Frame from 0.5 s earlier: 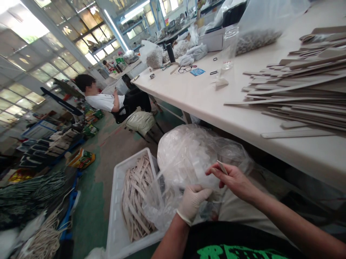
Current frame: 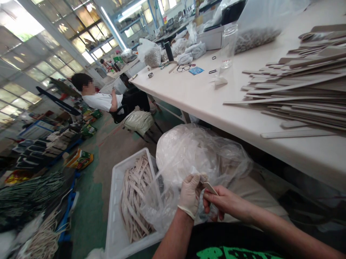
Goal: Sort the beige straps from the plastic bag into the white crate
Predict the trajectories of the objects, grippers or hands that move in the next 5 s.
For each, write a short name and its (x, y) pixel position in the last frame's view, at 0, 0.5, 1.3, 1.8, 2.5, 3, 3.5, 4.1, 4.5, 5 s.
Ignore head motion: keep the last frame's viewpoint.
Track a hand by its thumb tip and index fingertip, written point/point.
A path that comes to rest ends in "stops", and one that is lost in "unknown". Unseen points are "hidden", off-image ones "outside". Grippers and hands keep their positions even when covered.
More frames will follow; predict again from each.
beige strap: (210, 188) (211, 186) (199, 182) (197, 184) (181, 190) (198, 194) (194, 192) stops
left hand: (198, 174)/(201, 176) (201, 177)/(208, 180) (194, 178)/(197, 177) (191, 179)/(194, 177) (170, 189)/(171, 181) (183, 186)/(187, 185) (182, 185)/(189, 186) (191, 185)/(201, 186) (188, 185)/(197, 185) (187, 184)/(195, 184)
right hand: (199, 194)/(204, 208) (200, 189)/(204, 206) (206, 192)/(212, 202) (210, 193)/(217, 204) (201, 196)/(202, 204) (207, 197)/(214, 208) (205, 196)/(214, 206) (204, 196)/(213, 204) (202, 195)/(214, 205) (204, 196)/(216, 207)

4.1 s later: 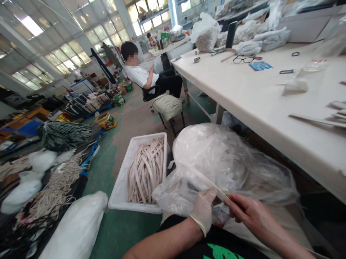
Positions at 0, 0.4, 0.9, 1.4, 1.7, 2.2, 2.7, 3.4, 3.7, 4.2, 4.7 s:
left hand: (214, 185)/(222, 191) (210, 183)/(218, 188) (210, 182)/(216, 185) (200, 178)/(214, 181) (199, 175)/(205, 177) (208, 181)/(215, 183) (202, 178)/(209, 180) (208, 182)/(216, 186) (207, 180)/(214, 185) (208, 182)/(219, 186) (209, 183)/(219, 187)
right hand: (225, 202)/(230, 213) (224, 200)/(232, 215) (225, 202)/(234, 217) (228, 205)/(234, 219) (230, 207)/(238, 223) (225, 201)/(233, 215) (237, 208)/(231, 203) (230, 205)/(225, 209) (247, 222)/(225, 203) (239, 201)/(227, 192) (238, 201)/(223, 193)

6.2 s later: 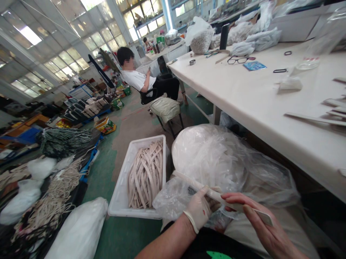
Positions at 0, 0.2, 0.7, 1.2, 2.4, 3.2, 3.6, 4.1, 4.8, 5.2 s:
beige strap: (221, 198) (221, 197) (221, 196) (219, 192) (238, 198) (226, 196) (236, 208) (239, 208) (243, 215) (244, 211)
left hand: (206, 186)/(216, 189) (206, 186)/(216, 189) (206, 187)/(216, 189) (200, 181)/(207, 181) (183, 172)/(188, 170) (232, 213)/(240, 217) (234, 221)/(238, 227) (220, 214)/(222, 216) (223, 212)/(214, 188) (231, 204)/(238, 212)
right hand: (241, 205)/(227, 202) (241, 203)/(227, 200) (241, 200)/(226, 198) (251, 200)/(231, 191) (273, 194)/(249, 194) (240, 194)/(224, 189) (246, 187)/(229, 181) (268, 179)/(248, 172) (261, 185)/(249, 190) (249, 188)/(238, 192)

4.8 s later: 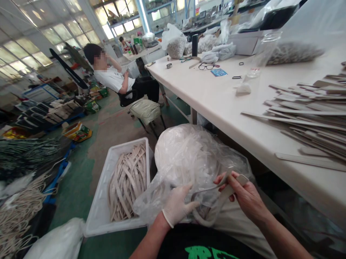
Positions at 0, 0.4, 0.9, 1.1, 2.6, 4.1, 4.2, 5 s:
beige strap: (215, 204) (215, 199) (215, 199) (212, 195) (210, 197) (210, 194) stops
left hand: (200, 205)/(193, 183) (205, 196)/(212, 201) (207, 200)/(211, 207) (209, 200)/(214, 204) (206, 195)/(212, 204) (206, 194)/(215, 198) (206, 194)/(214, 197) (206, 197)/(212, 202)
right hand: (226, 174)/(218, 180) (217, 179)/(210, 183) (214, 181)/(209, 188) (210, 187)/(214, 200) (208, 191)/(209, 201) (210, 187)/(210, 197) stops

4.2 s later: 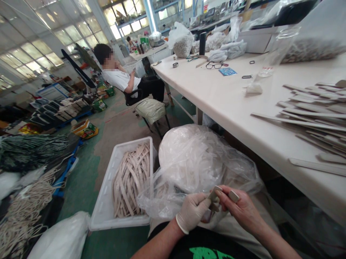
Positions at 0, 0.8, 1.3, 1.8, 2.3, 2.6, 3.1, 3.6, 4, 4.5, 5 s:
left hand: (212, 198)/(220, 201) (212, 200)/(218, 206) (212, 198)/(218, 206) (211, 198)/(217, 206) (212, 199)/(216, 209) stops
right hand: (217, 191)/(217, 201) (216, 192)/(218, 202) (215, 192)/(215, 202) (214, 193)/(213, 202) (213, 193)/(209, 199) (211, 193)/(209, 199) (212, 195)/(209, 200) (211, 195)/(208, 200) stops

